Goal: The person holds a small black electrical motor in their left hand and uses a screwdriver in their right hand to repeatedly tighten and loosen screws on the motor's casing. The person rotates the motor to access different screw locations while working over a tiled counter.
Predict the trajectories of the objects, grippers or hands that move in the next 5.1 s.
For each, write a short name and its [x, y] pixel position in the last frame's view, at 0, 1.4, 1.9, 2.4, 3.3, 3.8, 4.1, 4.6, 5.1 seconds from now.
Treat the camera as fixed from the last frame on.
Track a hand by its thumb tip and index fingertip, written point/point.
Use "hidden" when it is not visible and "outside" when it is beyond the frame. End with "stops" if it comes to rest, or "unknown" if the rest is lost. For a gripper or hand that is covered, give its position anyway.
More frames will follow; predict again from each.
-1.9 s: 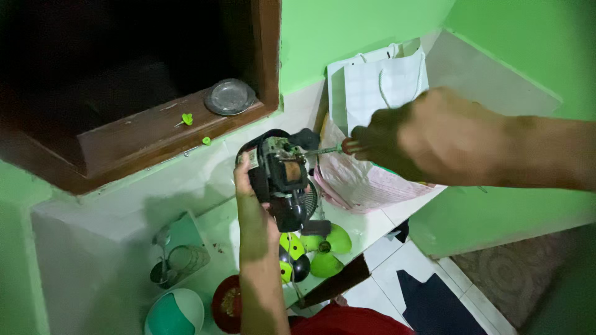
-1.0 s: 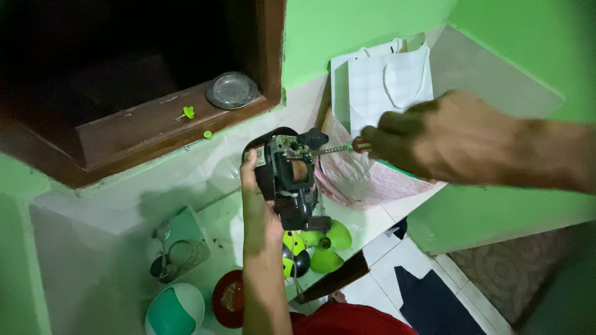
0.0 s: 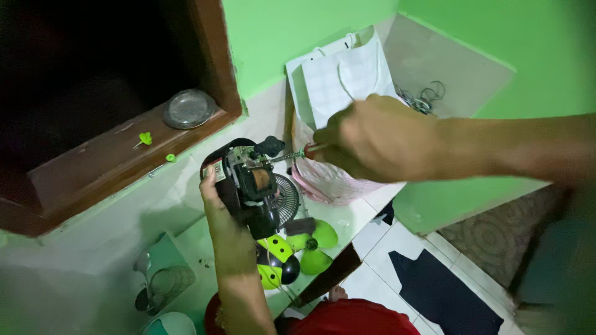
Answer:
small black fan motor: [245, 182] [250, 186] [249, 186] [245, 184] [179, 165] [178, 168] [180, 166] [172, 167] [173, 167]
red-handled screwdriver: [307, 152] [308, 151] [307, 150] [312, 149] [259, 140] [261, 144] [266, 142] [262, 140] [261, 138]
left hand: [206, 170]/[240, 159] [212, 173]/[245, 165] [211, 174]/[239, 164] [209, 175]/[241, 164] [137, 157]/[169, 141] [136, 158]/[167, 142] [143, 153]/[169, 143] stops
right hand: [326, 158]/[333, 147] [346, 155]/[303, 146] [346, 155]/[314, 135] [357, 154]/[314, 140] [288, 145]/[278, 131] [275, 142]/[274, 137] [280, 149]/[278, 130] [282, 143]/[277, 123] [287, 141]/[270, 125]

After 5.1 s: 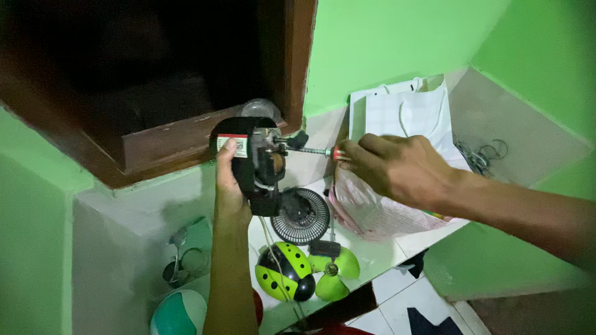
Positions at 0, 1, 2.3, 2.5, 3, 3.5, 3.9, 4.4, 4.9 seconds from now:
small black fan motor: [250, 161] [257, 164] [259, 164] [260, 165] [262, 163] [266, 163] [260, 163] [266, 165] [270, 165]
red-handled screwdriver: [333, 154] [337, 151] [344, 162] [344, 157] [347, 160] [349, 162] [343, 167] [350, 165] [352, 166]
left hand: [230, 144]/[252, 141] [234, 144]/[259, 142] [239, 145]/[265, 143] [239, 146]/[262, 142] [241, 143]/[267, 142] [246, 143]/[270, 142] [238, 147]/[264, 140] [248, 147]/[269, 146] [252, 147]/[272, 147]
right hand: [356, 162]/[344, 145] [365, 159]/[354, 140] [361, 165]/[352, 167] [372, 174]/[359, 149] [363, 183]/[359, 159] [370, 180]/[366, 150] [356, 168]/[355, 174] [361, 173]/[360, 178] [362, 176]/[373, 185]

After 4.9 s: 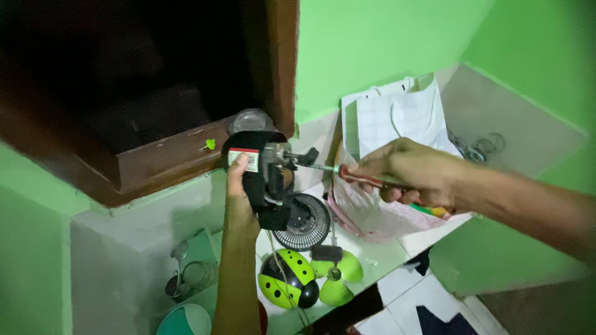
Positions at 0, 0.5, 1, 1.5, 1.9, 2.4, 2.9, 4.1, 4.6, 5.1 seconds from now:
red-handled screwdriver: [343, 171] [335, 166] [334, 168] [324, 170] [333, 168] [333, 172] [338, 172] [331, 172] [330, 175] [335, 176]
left hand: [241, 158]/[262, 156] [234, 152]/[259, 147] [226, 159]/[247, 151] [224, 163]/[251, 150] [230, 163]/[257, 155] [233, 161]/[258, 152] [236, 158]/[260, 153] [226, 161]/[254, 147] [233, 162]/[266, 151] [238, 166]/[269, 153]
right hand: [353, 181]/[365, 189] [345, 174]/[343, 164] [353, 176]/[344, 153] [342, 178]/[338, 165] [356, 184]/[347, 153] [359, 191]/[350, 165] [358, 191]/[350, 168] [356, 185]/[344, 159] [352, 202]/[341, 166] [350, 197]/[348, 167]

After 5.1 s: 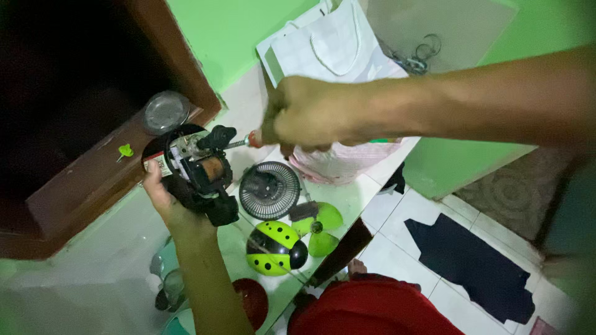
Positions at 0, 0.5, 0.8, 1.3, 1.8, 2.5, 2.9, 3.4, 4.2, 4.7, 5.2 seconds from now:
red-handled screwdriver: [254, 140] [257, 138] [252, 132] [257, 136] [260, 136] [257, 128] [260, 135] [262, 133] [254, 129] [252, 127] [258, 126]
left hand: [149, 166]/[185, 139] [153, 165]/[178, 138] [147, 164]/[185, 140] [153, 160]/[179, 137] [154, 156]/[187, 132] [147, 153]/[187, 128] [147, 158]/[188, 131] [152, 158]/[184, 134] [152, 156]/[181, 133] [139, 157]/[174, 128] [150, 157]/[179, 132]
right hand: [277, 157]/[266, 125] [269, 128]/[274, 131] [290, 131]/[259, 120] [302, 139]/[271, 115] [290, 153]/[271, 118] [307, 127]/[269, 114] [286, 145]/[278, 128] [285, 150]/[273, 126] [294, 135]/[262, 113] [284, 140]/[271, 115] [279, 132]/[274, 113]

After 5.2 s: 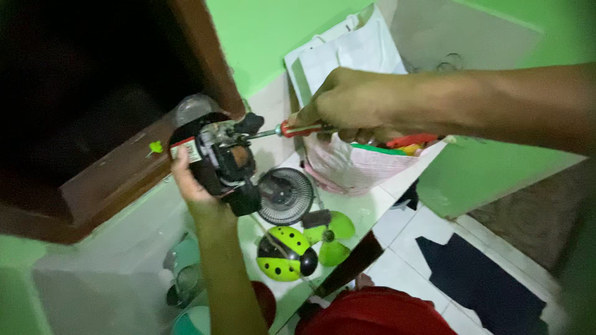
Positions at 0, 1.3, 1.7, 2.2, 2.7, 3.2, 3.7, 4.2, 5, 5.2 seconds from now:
red-handled screwdriver: [285, 129] [288, 131] [286, 131] [312, 119] [288, 124] stops
left hand: [179, 151]/[207, 130] [179, 155]/[208, 134] [174, 151]/[201, 129] [163, 153]/[195, 127] [169, 151]/[194, 127] [168, 153]/[192, 127] [166, 152]/[196, 127] [167, 157]/[202, 129] [171, 152]/[204, 131] [176, 151]/[209, 134]
right hand: [305, 137]/[300, 118] [300, 130]/[306, 132] [312, 143]/[303, 117] [329, 133]/[323, 114] [314, 139]/[302, 109] [314, 137]/[301, 106] [310, 142]/[297, 112] [312, 139]/[299, 110] [313, 139]/[294, 111] [319, 133]/[294, 109]

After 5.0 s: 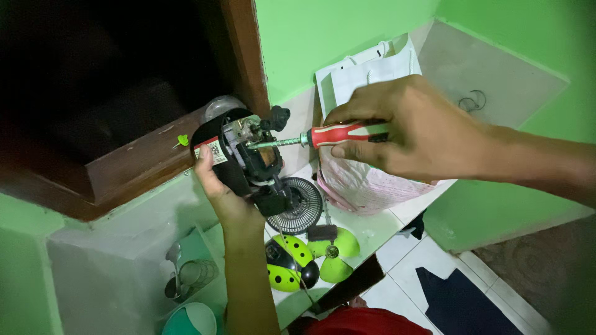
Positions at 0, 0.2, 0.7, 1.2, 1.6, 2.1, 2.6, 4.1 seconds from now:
red-handled screwdriver: [318, 137] [319, 135] [321, 132] [334, 121] [332, 142] [331, 148] [319, 151] [316, 146]
left hand: [201, 149]/[234, 133] [206, 148]/[237, 136] [202, 148]/[235, 132] [220, 150]/[242, 138] [211, 154]/[242, 136] [210, 157]/[239, 139] [200, 158]/[229, 136] [206, 150]/[236, 139]
right hand: [344, 153]/[329, 123] [352, 148]/[330, 122] [353, 143]/[334, 118] [361, 127]/[346, 108] [360, 162]/[343, 134] [379, 158]/[347, 137] [358, 165]/[337, 131] [352, 158]/[348, 136]

